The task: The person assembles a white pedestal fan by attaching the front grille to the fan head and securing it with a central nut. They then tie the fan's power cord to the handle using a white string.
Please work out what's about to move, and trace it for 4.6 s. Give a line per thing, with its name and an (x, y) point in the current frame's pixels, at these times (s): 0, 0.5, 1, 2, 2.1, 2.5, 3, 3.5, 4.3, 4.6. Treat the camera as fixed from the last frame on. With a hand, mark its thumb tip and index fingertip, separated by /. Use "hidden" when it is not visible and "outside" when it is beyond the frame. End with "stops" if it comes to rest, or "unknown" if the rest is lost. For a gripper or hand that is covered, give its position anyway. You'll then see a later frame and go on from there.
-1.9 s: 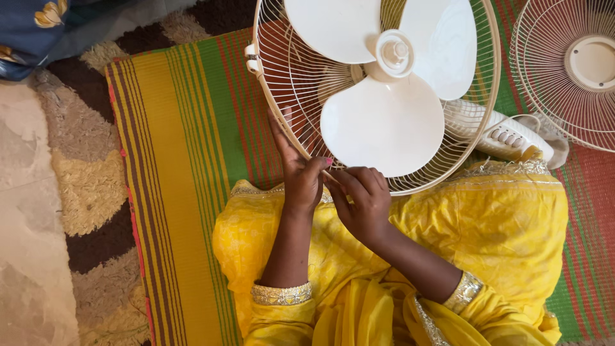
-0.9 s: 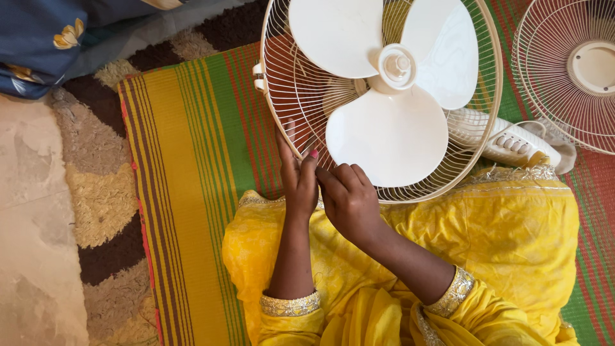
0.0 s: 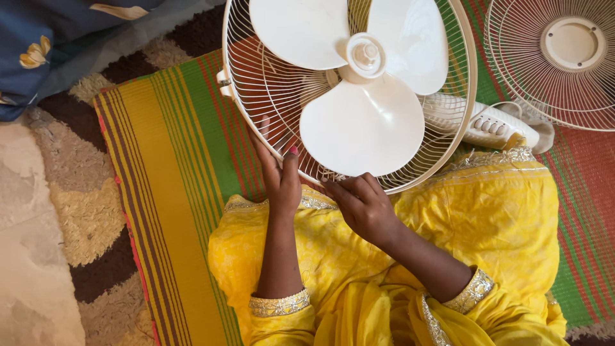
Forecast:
white three-blade fan with rear grille: (364, 56) (369, 52) (367, 50) (363, 51) (364, 51) (364, 53) (364, 58) (364, 64) stops
white plastic grille rim band with clasp: (312, 180) (330, 184) (331, 185) (330, 185) (329, 184) (327, 184) (328, 189) (336, 197) (346, 199) (346, 200)
left hand: (290, 150)/(248, 121) (291, 152)/(247, 121) (281, 156)/(240, 126) (284, 161)/(240, 125) (285, 159)/(243, 126) (285, 161)/(243, 125) (286, 165)/(243, 130) (287, 171)/(244, 135) (290, 163)/(255, 130) (291, 165)/(254, 129)
right hand: (338, 196)/(327, 179) (371, 197)/(358, 185) (412, 190)/(401, 180) (413, 182)/(416, 157) (414, 177)/(421, 147) (445, 134)/(456, 111) (473, 86)/(485, 70) (475, 74)/(476, 67) (466, 78)/(472, 71) (472, 75)/(472, 71)

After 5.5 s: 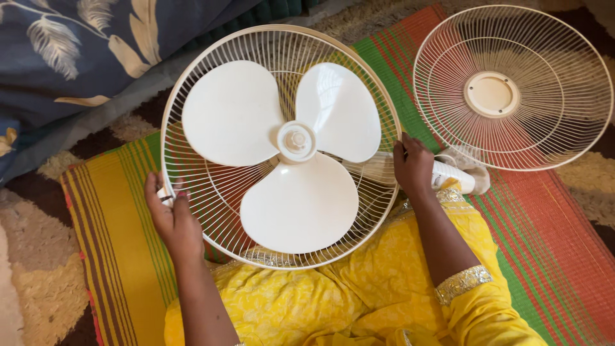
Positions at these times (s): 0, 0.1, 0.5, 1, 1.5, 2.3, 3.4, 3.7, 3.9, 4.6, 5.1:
white three-blade fan with rear grille: (296, 141) (296, 140) (297, 140) (288, 142) (279, 153) (281, 169) (304, 178) stops
white plastic grille rim band with clasp: (288, 268) (291, 268) (299, 266) (301, 266) (298, 271) (304, 279) (326, 275) (315, 278) (309, 277) stops
left hand: (180, 195)/(151, 174) (180, 193)/(153, 171) (169, 164)/(167, 154) (174, 106)/(165, 96) (263, 40)/(268, 21) (301, 54)/(314, 49) (316, 64)/(320, 62) (282, 65)/(288, 49) (230, 75)/(235, 59) (221, 75)/(233, 58) (215, 75)/(233, 56)
right hand: (395, 138)/(401, 128) (396, 138)/(402, 127) (398, 139)/(403, 129) (395, 140)/(398, 132) (391, 144)/(395, 138) (390, 147)/(393, 149) (344, 75)/(337, 59) (347, 72)/(339, 60) (349, 68)/(343, 57) stops

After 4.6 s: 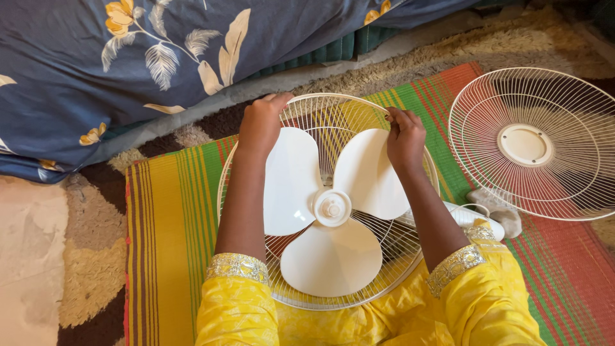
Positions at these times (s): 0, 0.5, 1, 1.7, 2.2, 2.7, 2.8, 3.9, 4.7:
white plastic grille rim band with clasp: (327, 309) (329, 308) (338, 308) (341, 308) (345, 308) (346, 309) (348, 309) (352, 311) (350, 306)
left hand: (279, 107)/(291, 94) (273, 107)/(291, 93) (280, 109)/(293, 95) (238, 146)/(241, 131) (237, 151)/(238, 136) (224, 194)/(223, 179) (224, 204)/(222, 185) (223, 208)/(224, 195) (227, 247)/(229, 238)
right hand: (392, 115)/(388, 105) (392, 116)/(389, 105) (394, 114)/(390, 104) (398, 117)/(393, 104) (398, 117)/(393, 105) (398, 118)/(389, 107) (396, 115)/(390, 107) (407, 117)/(397, 110) (405, 123)/(399, 106)

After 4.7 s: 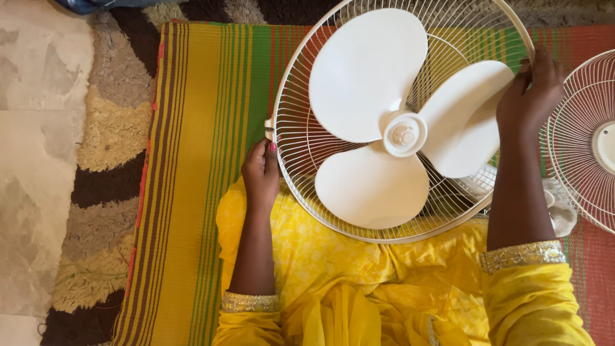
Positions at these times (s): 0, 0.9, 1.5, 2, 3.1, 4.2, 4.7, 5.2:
white three-blade fan with rear grille: (404, 135) (407, 108) (404, 112) (400, 123) (405, 135) stops
white plastic grille rim band with clasp: (384, 240) (405, 230) (407, 232) (408, 234) (392, 174) (434, 135) (435, 128) (446, 130)
left hand: (273, 146)/(276, 137) (275, 113)/(274, 101) (284, 146)/(277, 135) (273, 135)/(264, 127) (344, 100)/(329, 73) (438, 149)/(445, 144) (465, 164)/(472, 152) (482, 174)/(492, 163)
right hand: (532, 64)/(537, 38) (338, 221)/(332, 209) (336, 223)/(331, 212) (338, 226)/(332, 214) (415, 189)/(400, 170) (463, 177)/(470, 166) (480, 176)/(490, 176) (483, 181)/(496, 183)

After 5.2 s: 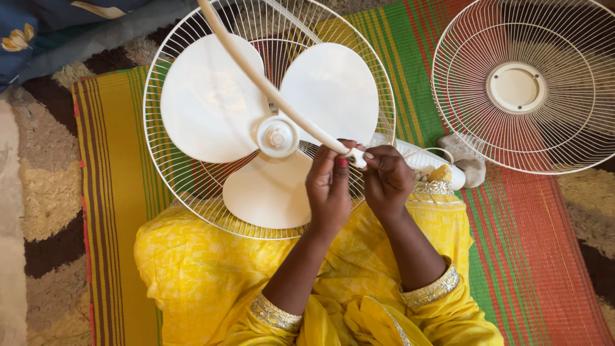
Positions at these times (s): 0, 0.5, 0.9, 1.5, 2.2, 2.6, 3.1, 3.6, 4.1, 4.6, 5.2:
white plastic grille rim band with clasp: (307, 125) (375, 92) (403, 102) (324, 150) (305, 162) (323, 153) (339, 168) (326, 176) (321, 177) stops
left hand: (345, 157)/(352, 144) (394, 153)/(397, 120) (349, 212)/(382, 137) (286, 183)/(301, 156) (272, 180)/(272, 154) (301, 164)/(300, 154) (322, 185)/(333, 163) (314, 195)/(318, 170) (303, 193)/(305, 175) (292, 197)/(300, 177) (301, 197)/(305, 180)
right hand: (365, 160)/(371, 159) (379, 163)/(391, 159) (436, 221)/(454, 225) (317, 178)/(319, 162) (332, 155)/(330, 154) (345, 149)/(346, 147) (352, 164)/(355, 168) (336, 173)/(337, 179) (339, 171)/(335, 172) (324, 182)/(329, 172) (322, 187)/(326, 183)

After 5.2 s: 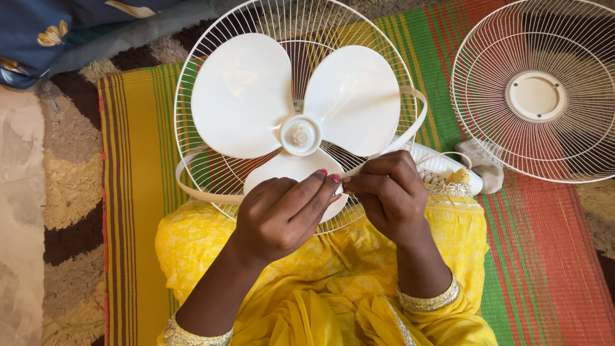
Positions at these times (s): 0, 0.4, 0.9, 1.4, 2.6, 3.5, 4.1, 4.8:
white plastic grille rim band with clasp: (346, 176) (347, 175) (347, 177) (351, 185) (333, 188) stops
left hand: (328, 192)/(334, 175) (330, 190)/(334, 175) (333, 193)/(336, 176) (346, 197)/(347, 177) (337, 197)/(334, 171) (337, 194)/(321, 163) (342, 198)/(327, 166) (339, 196)/(327, 167)
right hand: (347, 183)/(352, 179) (352, 181)/(356, 175) (352, 180)/(355, 177) (359, 174)/(376, 177) (344, 181)/(351, 173) (349, 178)/(353, 173) stops

